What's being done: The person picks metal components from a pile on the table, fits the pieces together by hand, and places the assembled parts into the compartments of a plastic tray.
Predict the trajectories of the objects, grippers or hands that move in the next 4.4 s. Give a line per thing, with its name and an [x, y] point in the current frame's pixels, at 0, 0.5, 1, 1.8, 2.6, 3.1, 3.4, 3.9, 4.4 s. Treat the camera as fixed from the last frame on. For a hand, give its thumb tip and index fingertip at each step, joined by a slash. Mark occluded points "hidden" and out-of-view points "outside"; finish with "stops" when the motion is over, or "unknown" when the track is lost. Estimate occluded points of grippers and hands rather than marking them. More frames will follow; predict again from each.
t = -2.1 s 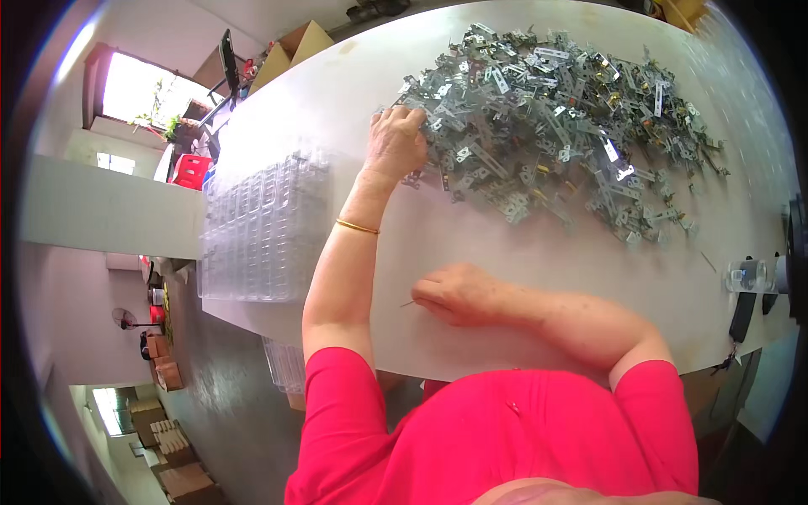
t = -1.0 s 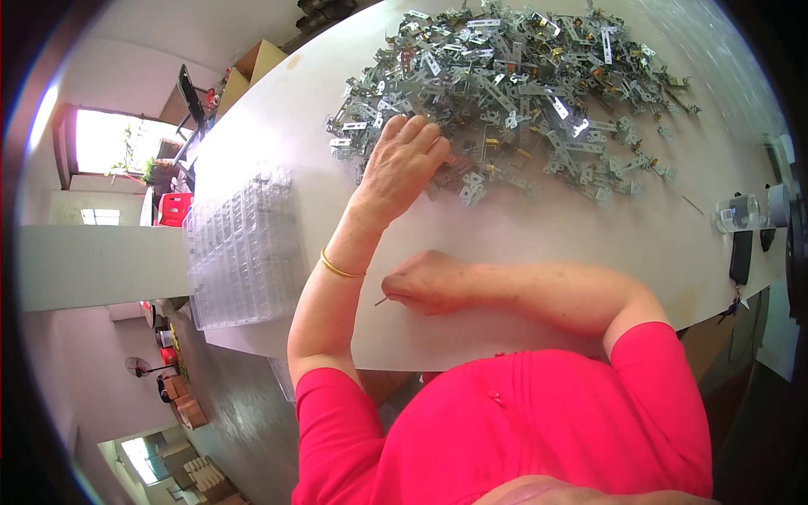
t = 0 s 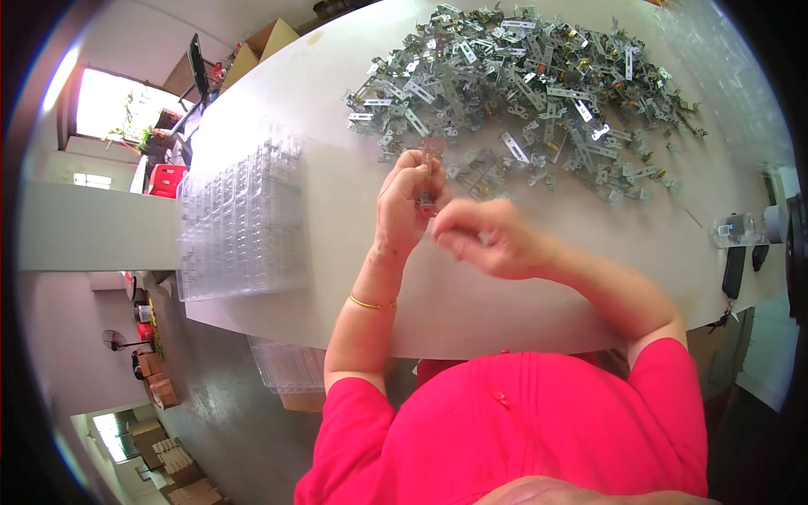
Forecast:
thin metal pin: [433, 216] [491, 180] [493, 187] [488, 193] [495, 186] [497, 186] [496, 190] [497, 202] [530, 159]
slotted metal bracket: [428, 181] [475, 184] [473, 189] [479, 195] [472, 187] [485, 199] [496, 207] [488, 199] [478, 189]
left hand: [419, 169]/[430, 165] [463, 181]/[466, 191] [464, 186]/[465, 195] [479, 203]/[472, 197] [454, 183]/[462, 195] [473, 198]/[469, 200] [480, 207]/[475, 207] [476, 196]/[476, 208] [458, 198]/[475, 159]
right hand: [445, 239]/[442, 237] [499, 193]/[494, 194] [501, 201]/[500, 200] [498, 203]/[499, 196] [502, 197]/[504, 199] [507, 194]/[504, 192] [513, 194]/[500, 198] [506, 211]/[508, 207] [540, 166]/[528, 166]

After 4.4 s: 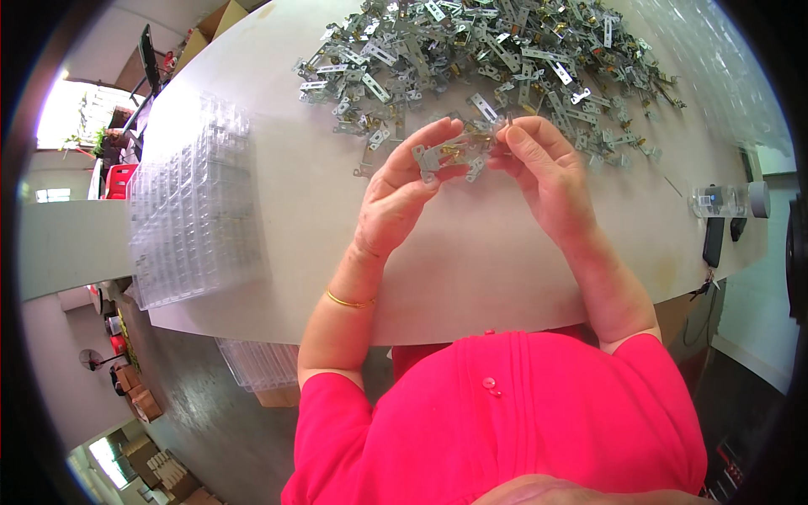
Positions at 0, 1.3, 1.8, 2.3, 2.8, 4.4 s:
thin metal pin: [508, 121] [463, 164] [460, 174] [469, 155] [466, 158] [488, 136]
slotted metal bracket: [449, 155] [441, 162] [453, 176] [439, 175] [440, 168] [466, 161]
left hand: [428, 166]/[444, 123] [435, 160]/[456, 177] [459, 185]/[450, 185] [424, 156]/[454, 180] [432, 162]/[451, 182] [466, 191]/[472, 156]
right hand: [519, 130]/[505, 130] [475, 175]/[480, 167] [476, 177]/[473, 173] [481, 165]/[480, 165] [479, 171]/[479, 170] [502, 145]/[505, 138]

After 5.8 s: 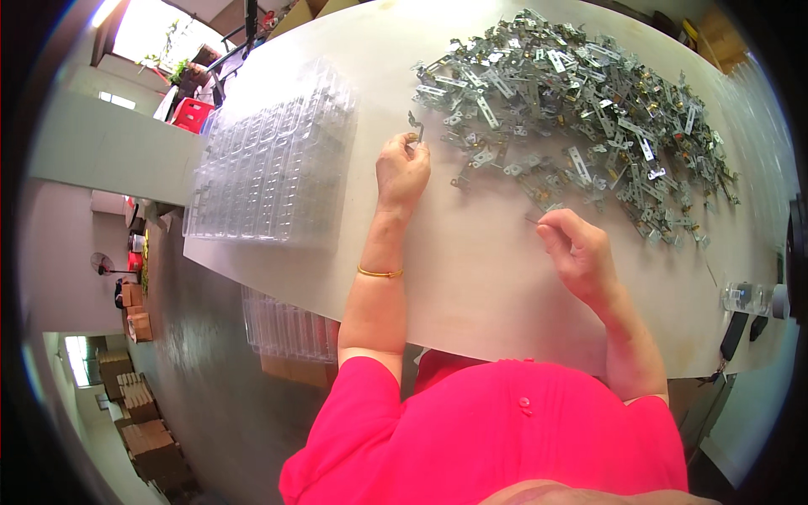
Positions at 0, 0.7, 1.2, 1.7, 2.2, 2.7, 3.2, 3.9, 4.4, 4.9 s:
thin metal pin: [534, 222] [535, 222] [534, 224] [530, 221] [497, 239] [423, 286] [425, 290] [415, 291] [395, 304] [429, 332]
slotted metal bracket: [414, 131] [409, 136] [412, 138] [411, 140] [343, 109] [206, 126] [226, 126] hidden hidden hidden
left hand: [421, 142]/[414, 138] [418, 142]/[402, 138] [408, 144]/[409, 150] [410, 144]/[401, 146] [342, 112]/[342, 103] [206, 131]/[205, 134] [223, 132]/[222, 132] [219, 131]/[218, 131] [388, 177]/[387, 158] [529, 207]/[524, 197]
right hand: [542, 229]/[546, 229] [542, 229]/[544, 228] [540, 229]/[541, 230] [539, 226]/[539, 228] [509, 241]/[511, 241] [432, 289]/[432, 287] [435, 293]/[434, 290] [426, 295]/[429, 291] [413, 306]/[421, 303] [448, 339]/[457, 329]

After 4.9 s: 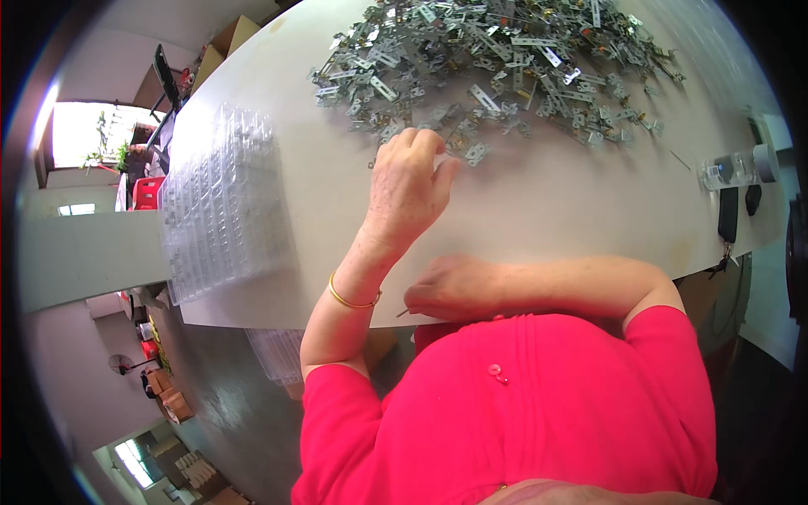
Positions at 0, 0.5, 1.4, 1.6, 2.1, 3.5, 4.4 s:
thin metal pin: [404, 312] [398, 313] [454, 141] [455, 144] [458, 149] stops
slotted metal bracket: hidden hidden [429, 149] [438, 142] [433, 150] [442, 147] [463, 164]
left hand: [450, 160]/[440, 152] [451, 126]/[441, 129] [412, 142]/[429, 143] [427, 148]/[442, 153] [427, 153]/[430, 152] [426, 152]/[441, 158] [445, 166]/[448, 162]
right hand: [424, 313]/[430, 300] [414, 312]/[424, 302] [466, 151]/[463, 153] [466, 155]/[463, 159] [466, 159]/[468, 154] [470, 157]/[473, 159] [478, 149]/[468, 158]

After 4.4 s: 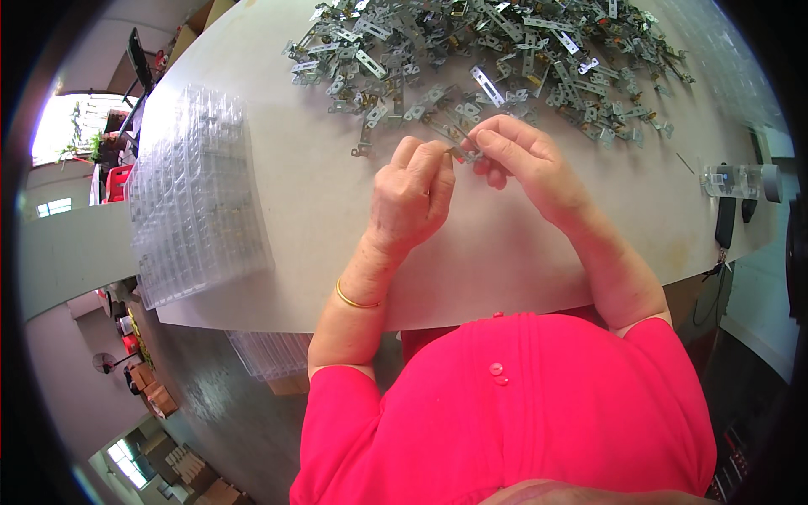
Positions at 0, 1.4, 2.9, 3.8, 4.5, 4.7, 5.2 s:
thin metal pin: [465, 135] [481, 118] [456, 155] [460, 141] [458, 149] [472, 135] [466, 138]
slotted metal bracket: [462, 153] [427, 130] [452, 158] [430, 159] [474, 176] [478, 163] [461, 157]
left hand: [442, 154]/[446, 150] [406, 141]/[432, 111] [457, 165]/[456, 154] [418, 140]/[450, 150] [472, 181]/[471, 165] [469, 178]/[468, 162] [451, 170]/[452, 155]
right hand: [481, 138]/[468, 146] [493, 127]/[479, 132] [471, 159]/[472, 150] [472, 148]/[472, 149] [473, 157]/[471, 151] [483, 143]/[481, 134] [478, 146]/[478, 140]

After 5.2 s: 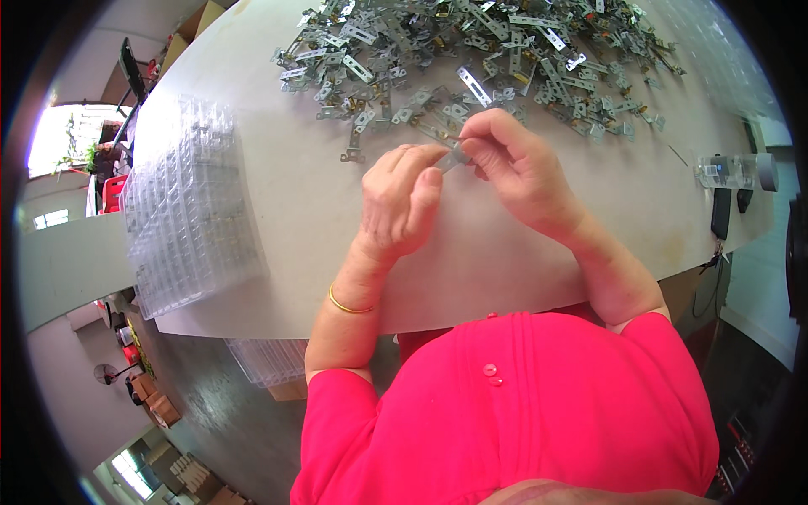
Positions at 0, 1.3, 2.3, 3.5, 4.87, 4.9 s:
thin metal pin: [454, 139] [451, 158] [496, 105] [377, 298] [374, 306] [374, 305]
slotted metal bracket: [451, 158] [435, 145] [478, 135] [127, 261] hidden hidden
left hand: [440, 171]/[442, 157] [443, 164]/[431, 121] [472, 166]/[461, 143] [134, 271]/[134, 273] [154, 272]/[152, 270] [152, 273]/[150, 271]
right hand: [467, 147]/[467, 140] [465, 165]/[469, 162] [505, 115]/[497, 108] [387, 291]/[380, 292] [388, 296]/[383, 299] [388, 296]/[383, 300]

